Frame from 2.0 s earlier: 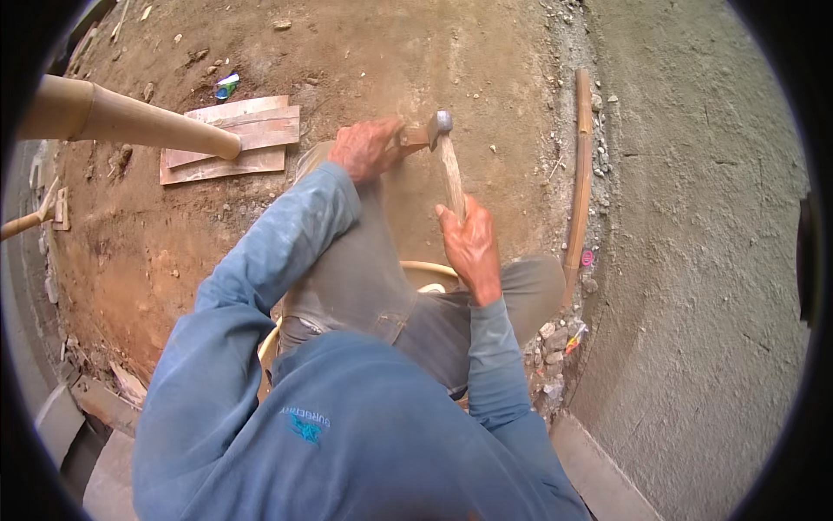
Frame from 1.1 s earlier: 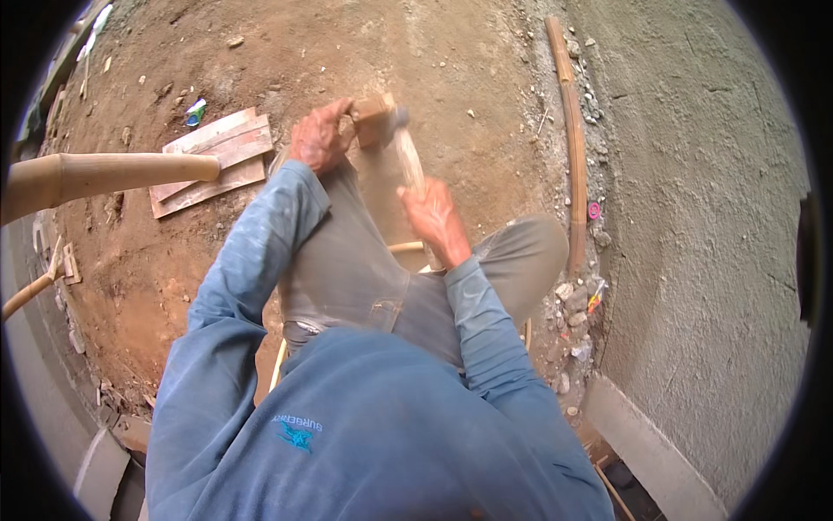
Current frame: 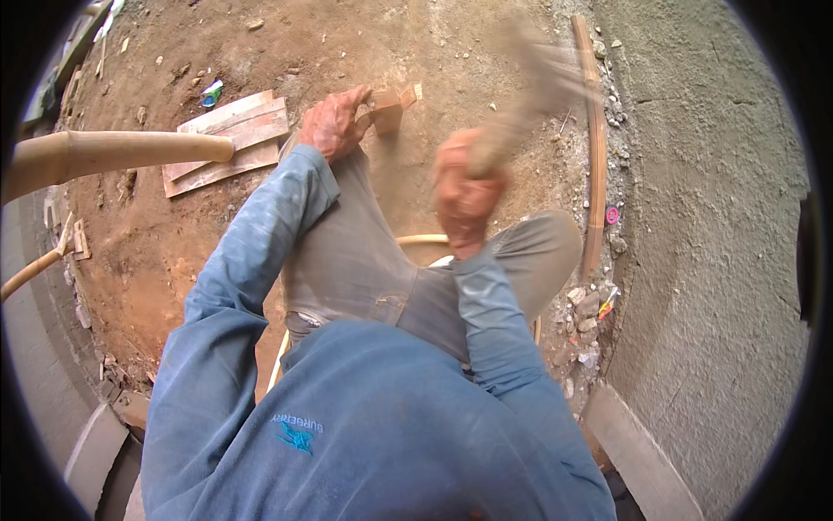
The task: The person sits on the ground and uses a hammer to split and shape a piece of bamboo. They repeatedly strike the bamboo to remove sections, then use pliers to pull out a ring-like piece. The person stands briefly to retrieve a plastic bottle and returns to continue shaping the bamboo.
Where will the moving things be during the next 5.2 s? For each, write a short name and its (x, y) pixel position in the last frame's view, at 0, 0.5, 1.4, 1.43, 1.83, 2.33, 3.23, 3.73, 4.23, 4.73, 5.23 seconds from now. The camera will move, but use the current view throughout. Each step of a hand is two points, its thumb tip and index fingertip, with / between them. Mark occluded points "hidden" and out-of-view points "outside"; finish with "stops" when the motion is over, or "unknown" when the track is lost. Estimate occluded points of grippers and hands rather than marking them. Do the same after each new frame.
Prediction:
hatchet with wooden handle: (510, 124) (418, 142) (452, 113) (424, 136) (499, 110) (423, 124) (609, 173) (439, 131) (707, 166) (406, 146) (434, 157)
short reddish wooden plank: (385, 112) (382, 111) (390, 112) (391, 113) (386, 106) (384, 107) (385, 108) (390, 110) (388, 112) (377, 117) (382, 131)
left hand: (375, 114)/(367, 95) (371, 113)/(363, 95) (387, 118)/(372, 97) (386, 119)/(372, 97) (380, 117)/(371, 97) (378, 119)/(367, 98) (376, 121)/(366, 95) (385, 118)/(379, 101) (380, 119)/(376, 101) (387, 128)/(371, 109) (384, 126)/(373, 111)
right hand: (432, 138)/(437, 146) (407, 170)/(414, 185) (420, 158)/(432, 158) (418, 160)/(430, 159) (433, 153)/(435, 151) (419, 154)/(424, 147) (434, 135)/(433, 141) (422, 171)/(433, 175) (464, 136)/(458, 126) (398, 185)/(407, 182) (421, 186)/(428, 185)

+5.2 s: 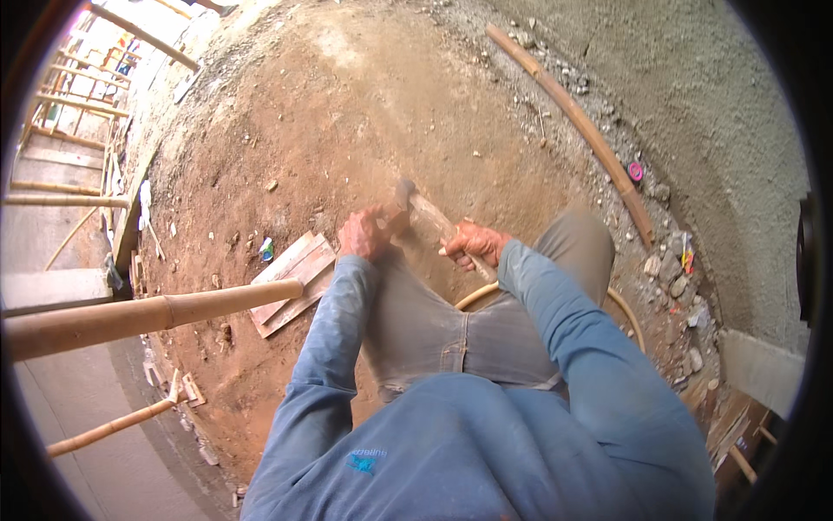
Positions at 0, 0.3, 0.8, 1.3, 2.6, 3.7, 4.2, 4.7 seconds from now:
hatchet with wooden handle: (439, 223) (430, 220) (408, 207) (403, 192) (456, 175) (407, 201) (411, 126) (439, 147)
short reddish wooden plank: (394, 224) (395, 211) (381, 207) (383, 206) (378, 217) (367, 222) stops
left hand: (393, 220)/(380, 212) (390, 222)/(379, 210) (378, 211)/(365, 205) (383, 215)/(374, 208) (371, 223)/(363, 219) (361, 228)/(352, 225) (358, 231)/(348, 229) (356, 234)/(342, 230)
right hand: (441, 250)/(447, 247) (425, 249)/(432, 252) (414, 234)/(427, 241) (412, 229)/(422, 232) (406, 227)/(407, 228) (404, 227)/(415, 229) (378, 196)/(383, 209) (380, 219)/(389, 227)

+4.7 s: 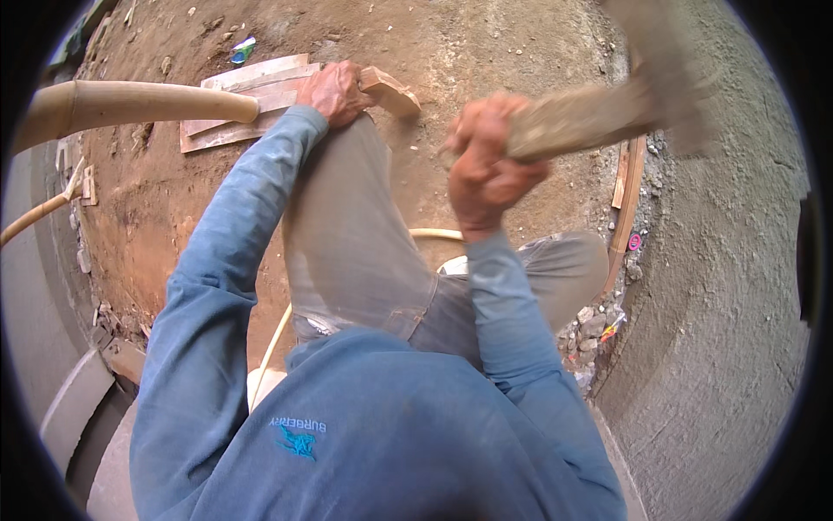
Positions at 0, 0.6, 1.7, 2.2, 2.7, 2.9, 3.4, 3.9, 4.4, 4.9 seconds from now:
hatchet with wooden handle: (586, 117) (433, 133) (455, 120) (469, 86) (447, 64) (494, 88) (444, 106) (491, 95) (494, 133) (562, 139)
short reddish wooden plank: (389, 92) (391, 90) (387, 97) (384, 94) (386, 96) (395, 93) (394, 93) (405, 99) (456, 123) (514, 106)
left hand: (371, 97)/(356, 83) (376, 94)/(359, 81) (372, 100)/(355, 87) (364, 95)/(354, 68) (363, 89)/(352, 71) (367, 90)/(356, 73) (363, 91)/(355, 71) (387, 98)/(383, 80) (435, 185)/(445, 148) (525, 86)/(516, 49)
right hand: (448, 120)/(445, 133) (427, 144)/(431, 153) (432, 145)/(436, 159) (441, 118)/(446, 139) (422, 105)/(438, 128) (434, 125)/(438, 136) (444, 130)/(440, 138) (454, 99)/(450, 102) (467, 149)/(460, 140) (528, 170)/(536, 154)

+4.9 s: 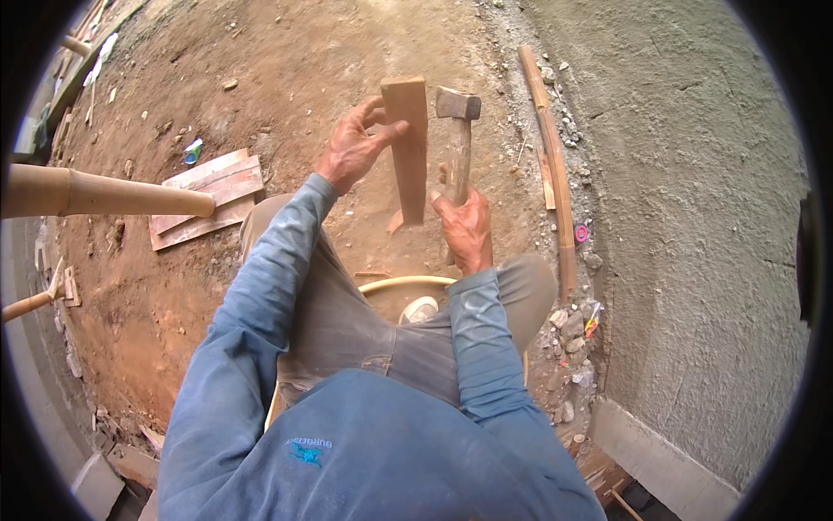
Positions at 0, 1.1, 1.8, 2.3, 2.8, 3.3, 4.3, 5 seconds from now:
hatchet with wooden handle: (457, 159) (444, 169) (451, 177) (425, 195) (444, 163) (384, 174) (544, 156) (452, 190)
short reddish wooden plank: (407, 146) (404, 145) (407, 153) (392, 160) (392, 158) (376, 153) (398, 158) (410, 161)
left hand: (408, 126)/(399, 99) (400, 158)/(397, 128) (397, 159)/(393, 134) (393, 168)/(386, 150) (372, 151)/(368, 134) (355, 148)/(353, 128) (387, 160)/(378, 141) (399, 161)/(395, 147)
right hand: (434, 195)/(440, 180) (436, 191)/(439, 198) (429, 211)/(438, 209) (405, 224)/(413, 225) (407, 190)/(419, 201) (375, 220)/(396, 210) (468, 186)/(468, 189) (432, 223)/(439, 222)

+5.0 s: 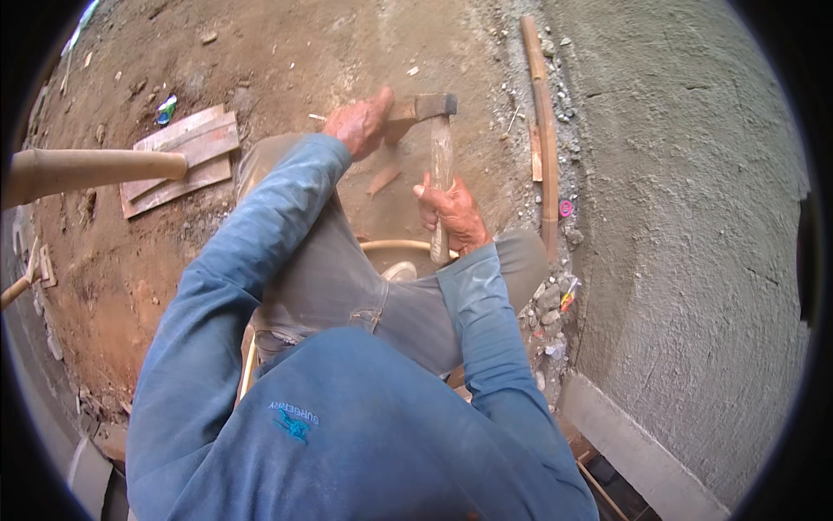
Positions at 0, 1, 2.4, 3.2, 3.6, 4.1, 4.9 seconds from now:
hatchet with wooden handle: (441, 156) (468, 155) (450, 146) (454, 134) (427, 143) (476, 101) (416, 144)
short reddish wooden plank: (397, 121) (443, 113) (419, 107) (388, 109) (404, 109) (400, 106) (383, 101)
left hand: (384, 121)/(382, 106) (427, 110)/(430, 97) (417, 109)/(407, 92) (378, 114)/(365, 102) (405, 113)/(395, 98) (398, 108)/(390, 93) (371, 96)/(361, 84)
right hand: (418, 189)/(426, 188) (444, 168)/(457, 168) (427, 173)/(433, 177) (422, 152)/(428, 158) (415, 170)/(421, 166) (435, 131)/(445, 143) (407, 168)/(408, 170)

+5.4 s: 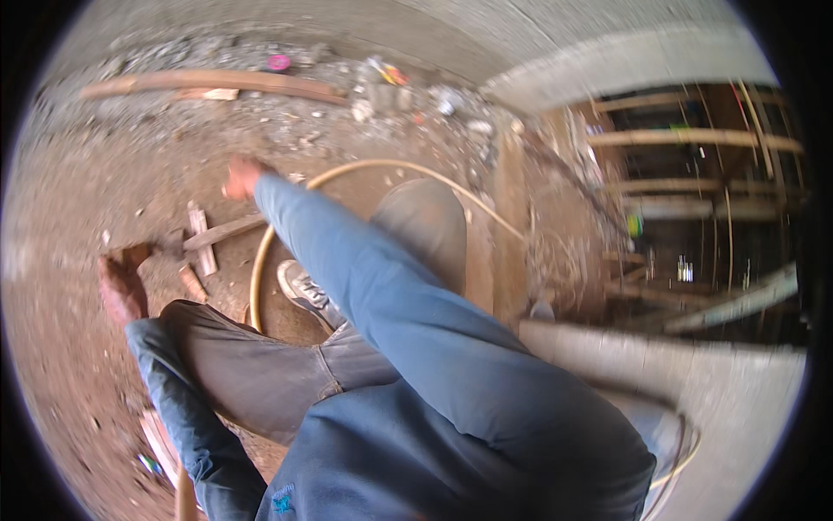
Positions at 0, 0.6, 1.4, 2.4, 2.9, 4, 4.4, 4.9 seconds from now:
short reddish wooden plank: (130, 258) (130, 267) hidden (241, 99) (391, 162) (416, 163) stops
long dark bamboo pole: (573, 176) (573, 176) (573, 150) (554, 172) (528, 167) (524, 171) (517, 172) (515, 174)
left hand: (125, 251)/(118, 262) (133, 230)/(106, 229) (277, 163)/(257, 166) (248, 119)/(247, 127) (357, 153)/(355, 158) (399, 164)/(386, 158) (395, 173)/(382, 169) (401, 152)/(391, 157)
right hand: (226, 191)/(236, 175) (458, 194)/(456, 198) (522, 132)/(534, 133) (485, 186)/(506, 186) (469, 188)/(484, 186) (498, 177)/(479, 174) (491, 172)/(482, 174) (491, 173)/(482, 174)

